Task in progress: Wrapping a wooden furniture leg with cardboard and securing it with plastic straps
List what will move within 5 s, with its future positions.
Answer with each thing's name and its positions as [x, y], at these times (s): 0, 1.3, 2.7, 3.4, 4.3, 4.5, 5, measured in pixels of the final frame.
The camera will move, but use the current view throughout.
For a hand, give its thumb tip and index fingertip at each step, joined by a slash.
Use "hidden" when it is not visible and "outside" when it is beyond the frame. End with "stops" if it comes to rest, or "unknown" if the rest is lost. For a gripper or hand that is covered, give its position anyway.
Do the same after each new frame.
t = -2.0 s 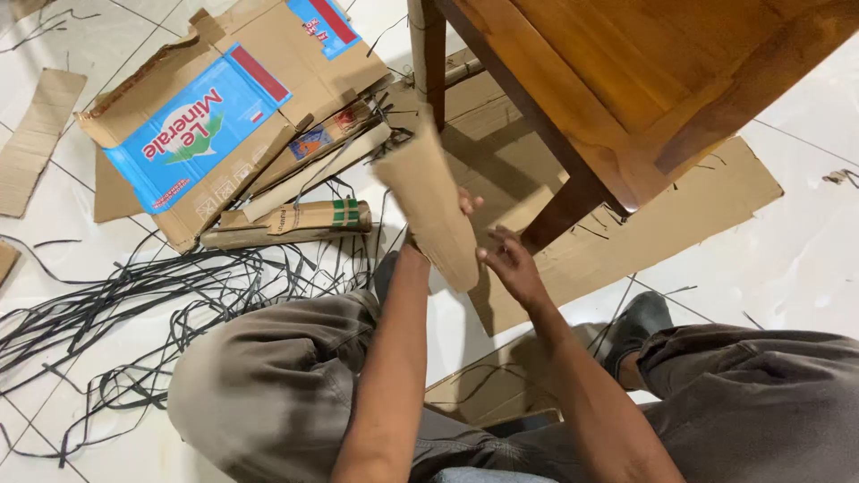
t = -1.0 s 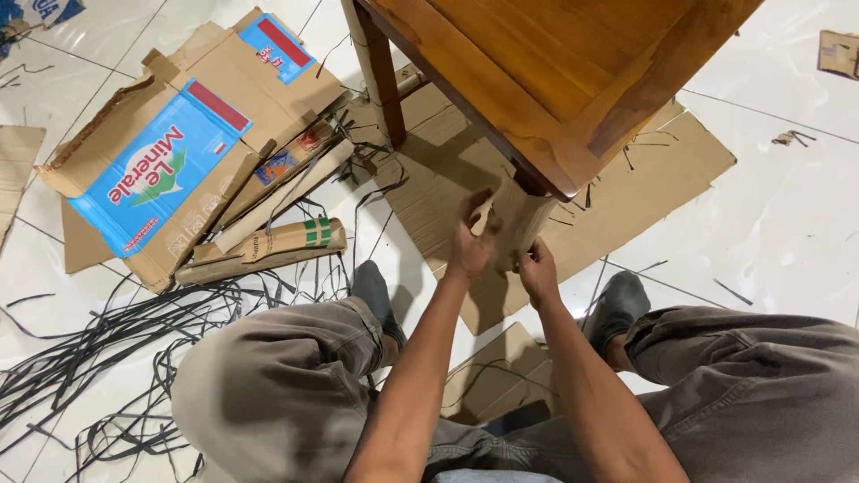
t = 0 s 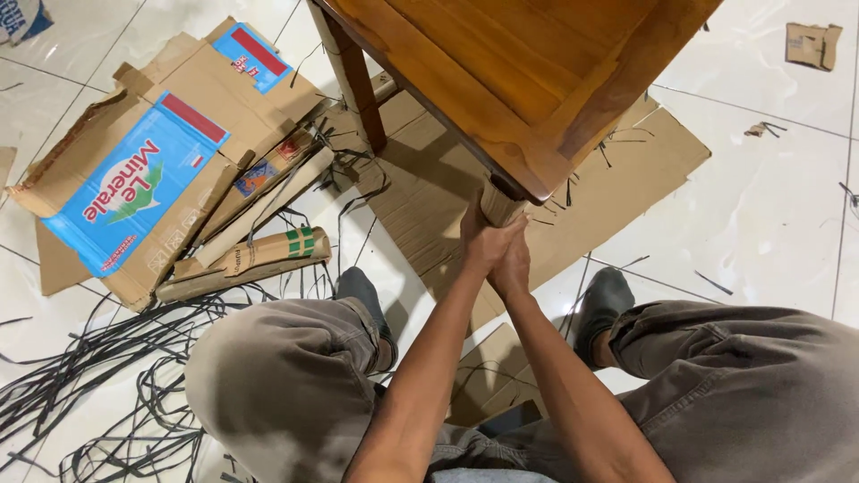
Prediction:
plain brown folded cardboard sheet: [499, 211] [490, 226] stops
short black plastic strap: hidden hidden hidden hidden hidden [282, 328] [305, 264]
left hand: [530, 218]/[497, 193] [513, 238]/[460, 195] [462, 241]/[449, 227] [357, 265]/[347, 260] [306, 314]/[284, 311] [309, 318]/[299, 318] [313, 253]/[301, 256]
right hand: [482, 247]/[499, 213] [479, 265]/[501, 242] [470, 306]/[480, 310] [411, 297]/[414, 304] [408, 303]/[409, 309] stops

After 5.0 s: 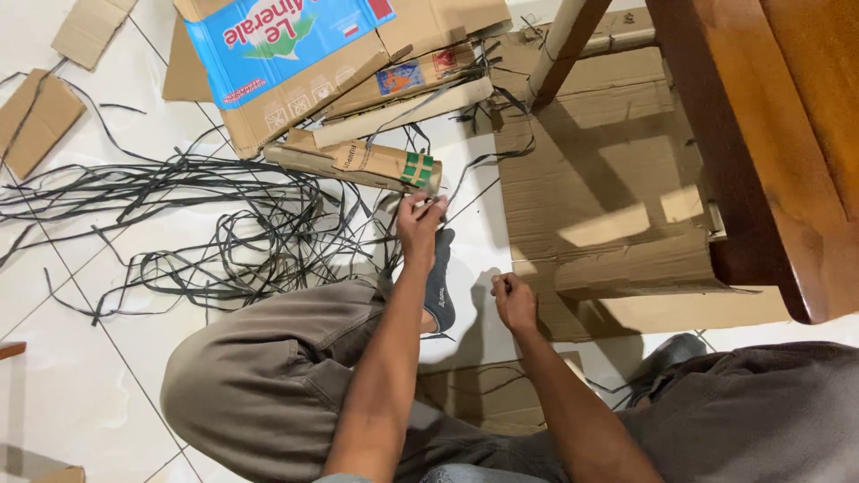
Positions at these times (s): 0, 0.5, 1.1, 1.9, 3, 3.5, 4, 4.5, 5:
short black plastic strap: [429, 204] [497, 199] [509, 235] [490, 239] [481, 254] [488, 258] [500, 260] [506, 249] [500, 246]
tangled bunch of thin black straps: [322, 248] [322, 248] [322, 248] [322, 248] [321, 285] [403, 262] [429, 259] [446, 278] [450, 272]
left hand: [444, 199]/[428, 193] [495, 191]/[492, 188] [505, 208]/[504, 212] [469, 247]/[465, 239] [365, 281]/[355, 281] [436, 227]/[440, 233] [438, 268]/[426, 246] [431, 198]/[442, 187] [423, 189]/[439, 171]
right hand: [498, 280]/[495, 287] [533, 229]/[521, 222] [516, 267]/[506, 273] [491, 250]/[491, 238] [462, 281]/[463, 293] [471, 283]/[470, 291] [507, 290]/[512, 285] [502, 264]/[494, 267] [472, 260]/[468, 263]

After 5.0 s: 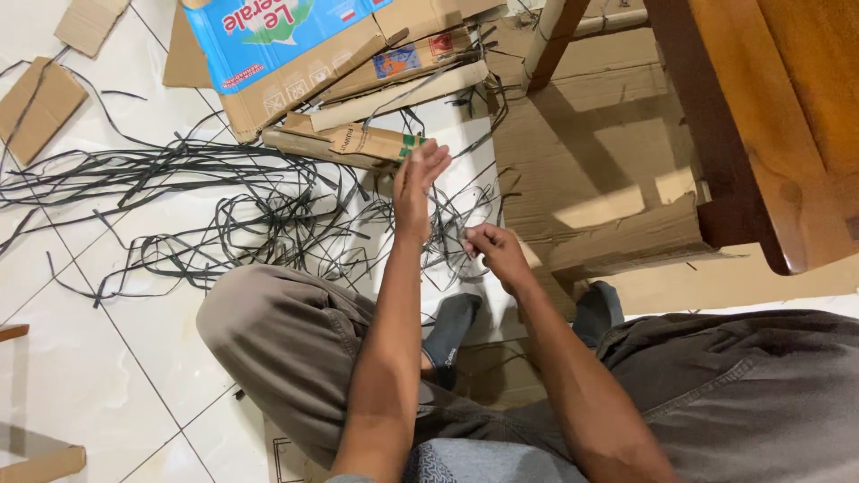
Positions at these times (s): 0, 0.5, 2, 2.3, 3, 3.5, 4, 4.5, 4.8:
plain brown folded cardboard sheet: [624, 239] [624, 239] [624, 239] [621, 238] [633, 236] [638, 236] [649, 257] [657, 274] [651, 265]
short black plastic strap: [494, 217] [491, 223] [548, 223] [592, 245] [624, 308] [689, 258] [678, 288] [636, 262] [627, 251]
tangled bunch of thin black straps: [443, 235] [424, 237] [580, 311] stops
left hand: [416, 156]/[433, 140] [504, 238]/[499, 203] [553, 204]/[547, 196] [631, 220]/[613, 191] [680, 264]/[638, 205] [672, 260]/[639, 210] [650, 288]/[657, 237] [648, 229]/[666, 220] [624, 209]/[626, 205]
right hand: [467, 231]/[464, 235] [502, 214]/[502, 213] [549, 241]/[543, 247] [580, 256]/[571, 277] [623, 312]/[621, 320] [704, 259]/[695, 255] [640, 285]/[667, 285] [649, 278]/[676, 282] [652, 279]/[675, 276]

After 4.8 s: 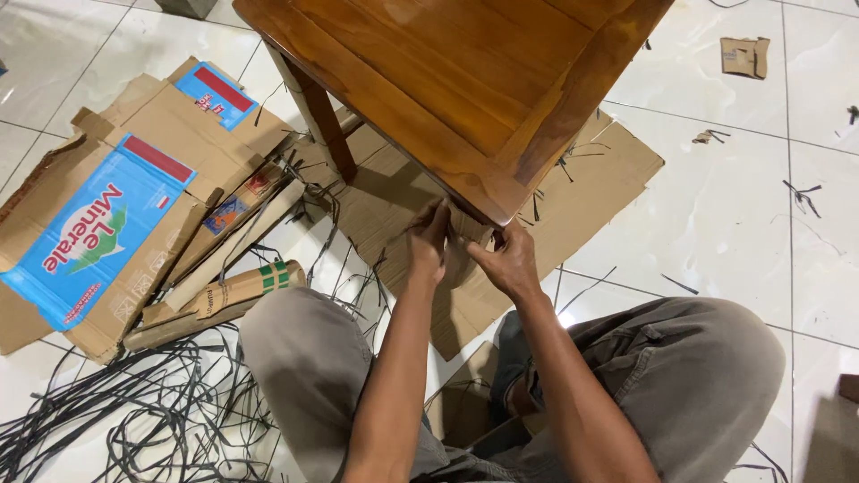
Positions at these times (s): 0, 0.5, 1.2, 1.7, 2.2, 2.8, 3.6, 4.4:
short black plastic strap: [454, 233] [448, 233] [470, 240] [476, 246] [468, 246] [460, 244] [459, 248] [461, 241]
left hand: [442, 205]/[445, 201] [443, 220]/[444, 225] [463, 240]/[468, 243] [481, 248]/[479, 251] [478, 257]/[477, 263] [463, 266]/[467, 263] [453, 265]/[457, 266] [462, 249]/[464, 252]
right hand: [467, 243]/[479, 232] [466, 242]/[482, 237] [480, 242]/[499, 225] [488, 262]/[481, 261] [469, 288]/[466, 296] [462, 253]/[463, 246] [471, 262]/[465, 258] [479, 272]/[470, 242]

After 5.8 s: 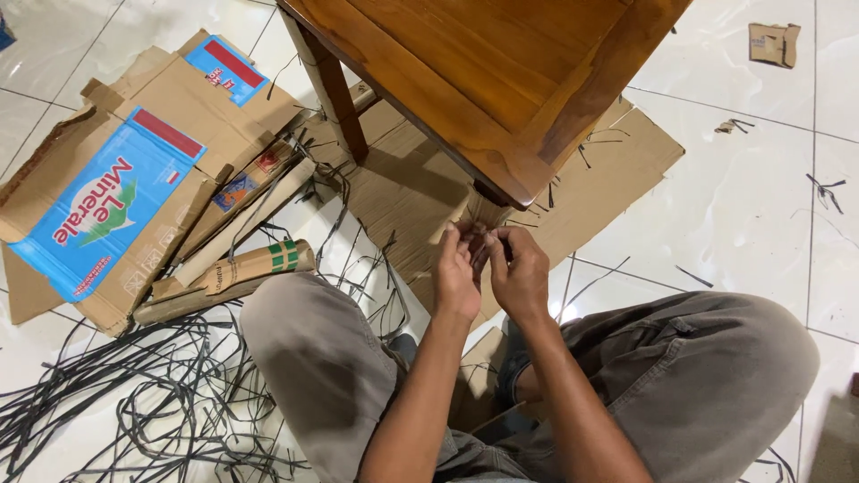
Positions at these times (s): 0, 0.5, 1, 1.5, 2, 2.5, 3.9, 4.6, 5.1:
left hand: [454, 224]/[469, 216] [482, 240]/[477, 226] [482, 248]/[478, 247] [464, 238]/[467, 237] [461, 225]/[466, 239] [440, 205]/[446, 223] [461, 218]/[470, 236] [485, 220]/[487, 221] [486, 225]/[481, 238]
right hand: [493, 237]/[491, 238] [492, 240]/[493, 237] [492, 246]/[490, 241] [501, 246]/[499, 247] [514, 236]/[513, 232] [503, 247]/[487, 240] [498, 232]/[495, 221] [497, 223]/[493, 219] [496, 227]/[493, 227]

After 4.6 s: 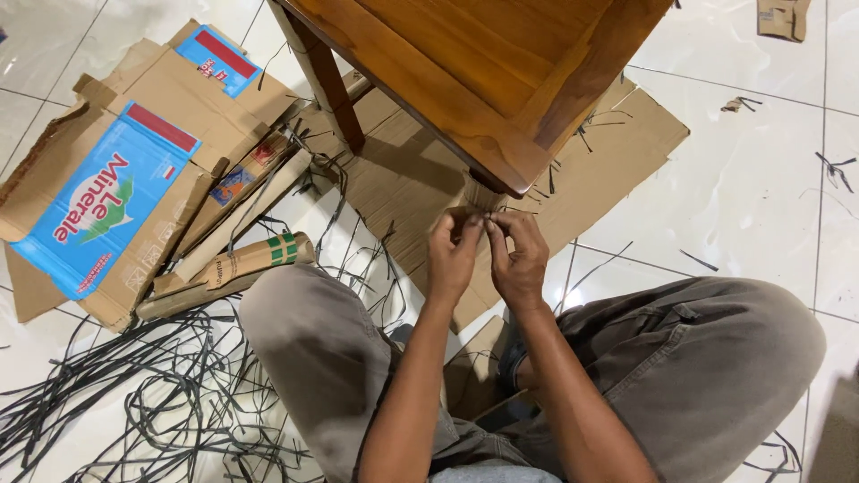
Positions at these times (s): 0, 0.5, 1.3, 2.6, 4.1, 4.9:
left hand: [479, 218]/[481, 218] [480, 222]/[475, 236] [482, 226]/[485, 227] [475, 232]/[480, 222] [473, 226]/[476, 222] [479, 217]/[483, 222]

